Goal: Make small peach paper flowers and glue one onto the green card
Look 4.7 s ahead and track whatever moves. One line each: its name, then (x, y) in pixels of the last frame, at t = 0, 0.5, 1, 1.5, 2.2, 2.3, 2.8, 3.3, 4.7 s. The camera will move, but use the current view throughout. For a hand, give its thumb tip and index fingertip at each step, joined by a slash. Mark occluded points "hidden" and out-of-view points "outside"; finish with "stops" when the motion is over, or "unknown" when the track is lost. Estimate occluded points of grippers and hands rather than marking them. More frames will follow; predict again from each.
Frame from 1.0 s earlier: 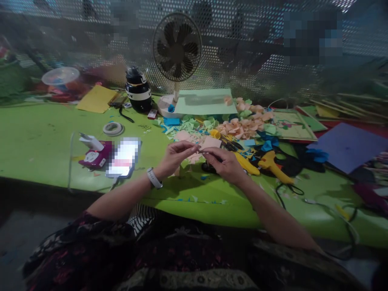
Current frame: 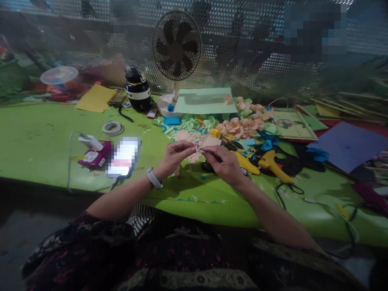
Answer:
left hand: (198, 149)/(195, 148) (199, 149)/(197, 149) (200, 149)/(194, 151) (198, 150)/(196, 150) (197, 148)/(192, 149) (197, 148)/(191, 149) (197, 148)/(192, 150) (199, 150)/(194, 151) (197, 149)/(193, 132)

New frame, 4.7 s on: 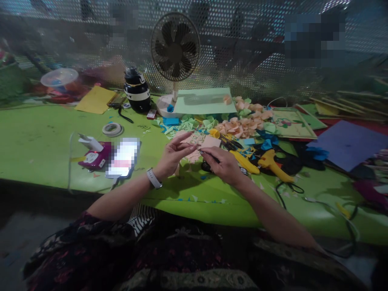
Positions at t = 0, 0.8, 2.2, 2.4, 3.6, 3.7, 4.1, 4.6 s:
thin blue-handled curling tool: (211, 156) (211, 156) (209, 151) (225, 148) (219, 150) (219, 150) (220, 156) (217, 157)
peach paper petal piece: (199, 148) (198, 148) (185, 140) (195, 146) (205, 154) (205, 154) (201, 149) (202, 152)
left hand: (196, 149)/(193, 132) (196, 148)/(191, 135) (184, 135)/(180, 126) (193, 146)/(195, 135) (203, 157)/(203, 156) (202, 156)/(202, 155) (197, 148)/(196, 146) (199, 153)/(198, 150)
right hand: (202, 155)/(197, 152) (202, 156)/(195, 152) (210, 147)/(204, 151) (215, 146)/(210, 145) (205, 149)/(205, 152) (205, 149)/(205, 152) (207, 148)/(209, 161) (206, 151)/(207, 163)

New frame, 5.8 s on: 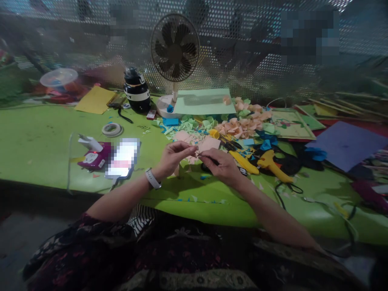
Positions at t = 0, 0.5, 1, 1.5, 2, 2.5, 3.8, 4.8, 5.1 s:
peach paper petal piece: (198, 151) (198, 148) (198, 150) (198, 149) (198, 150) (199, 150) (191, 144) (201, 152) (201, 153)
left hand: (197, 148)/(194, 150) (196, 149)/(194, 147) (196, 148)/(190, 152) (196, 149)/(194, 149) (197, 150)/(193, 150) (198, 151)/(194, 151) (189, 141)/(188, 142) (199, 154)/(197, 154) (199, 156)/(198, 156)
right hand: (200, 159)/(196, 159) (204, 153)/(197, 151) (198, 160)/(196, 150) (203, 156)/(198, 156) (202, 156)/(198, 155) (203, 156)/(199, 154) stops

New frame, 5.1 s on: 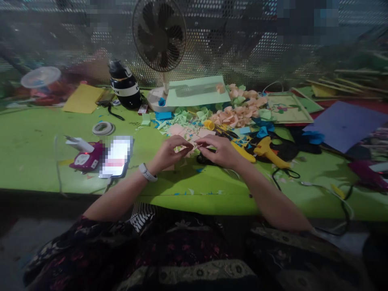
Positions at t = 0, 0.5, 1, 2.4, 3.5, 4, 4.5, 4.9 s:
yellow hot glue gun: (268, 153) (268, 153) (268, 153) (268, 153) (268, 153) (265, 150) (266, 142) (269, 119)
peach paper petal piece: (195, 145) (191, 144) (187, 150) stops
left hand: (193, 149)/(192, 149) (185, 143)/(190, 136) (171, 138)/(170, 137) (178, 133)/(180, 133) (169, 128)/(167, 126) (173, 130)/(171, 127) (170, 126)/(167, 127) (174, 132)/(172, 132)
right hand: (199, 148)/(193, 144) (197, 147)/(194, 146) (190, 161)/(187, 162) (216, 132)/(211, 131) (255, 126)/(253, 124) (265, 155)/(269, 144) unknown

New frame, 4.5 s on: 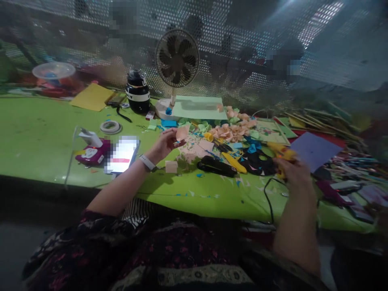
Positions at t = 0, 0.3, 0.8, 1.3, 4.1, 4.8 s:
yellow hot glue gun: (262, 151) (272, 133) (216, 133) (222, 132) (207, 143) (208, 144)
peach paper flower piece: (182, 133) (185, 139) (189, 148) (197, 143) (185, 133) (185, 133)
left hand: (179, 132)/(176, 133) (183, 138)/(180, 137) (188, 146)/(189, 146) (198, 149)/(191, 147) (190, 138)/(182, 138) (189, 138)/(182, 138)

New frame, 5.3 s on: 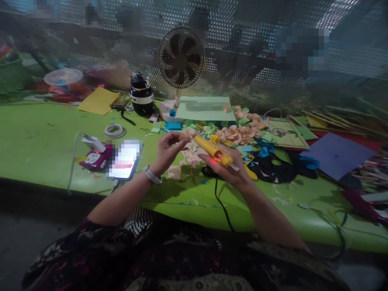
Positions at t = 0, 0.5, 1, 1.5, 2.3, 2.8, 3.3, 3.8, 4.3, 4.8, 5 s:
yellow hot glue gun: (213, 151) (265, 145) (259, 164) (261, 168) stops
peach paper petal piece: (193, 160) (193, 160) (193, 160) (193, 160) (196, 161) (205, 153) (205, 154) (205, 154) stops
peach paper flower piece: (187, 136) (188, 135) (187, 134) (186, 132) (191, 138) (198, 149) (200, 150) (200, 151) (199, 149) stops
left hand: (191, 139)/(184, 141) (188, 140)/(183, 141) (188, 137)/(185, 139) (185, 136)/(184, 138) (192, 140)/(189, 144) (198, 152)/(192, 148) (200, 159)/(193, 151) (199, 157)/(193, 152) (197, 154)/(192, 150) (197, 153)/(193, 150) (197, 151)/(194, 151)
right hand: (202, 157)/(213, 161) (247, 152)/(260, 151) (255, 169)/(261, 155) (215, 170)/(214, 171) (200, 168)/(199, 169) (206, 156)/(204, 160) (204, 159)/(204, 162) (203, 158)/(206, 160) (200, 160)/(201, 160) (202, 157)/(199, 157) (203, 157)/(199, 157)

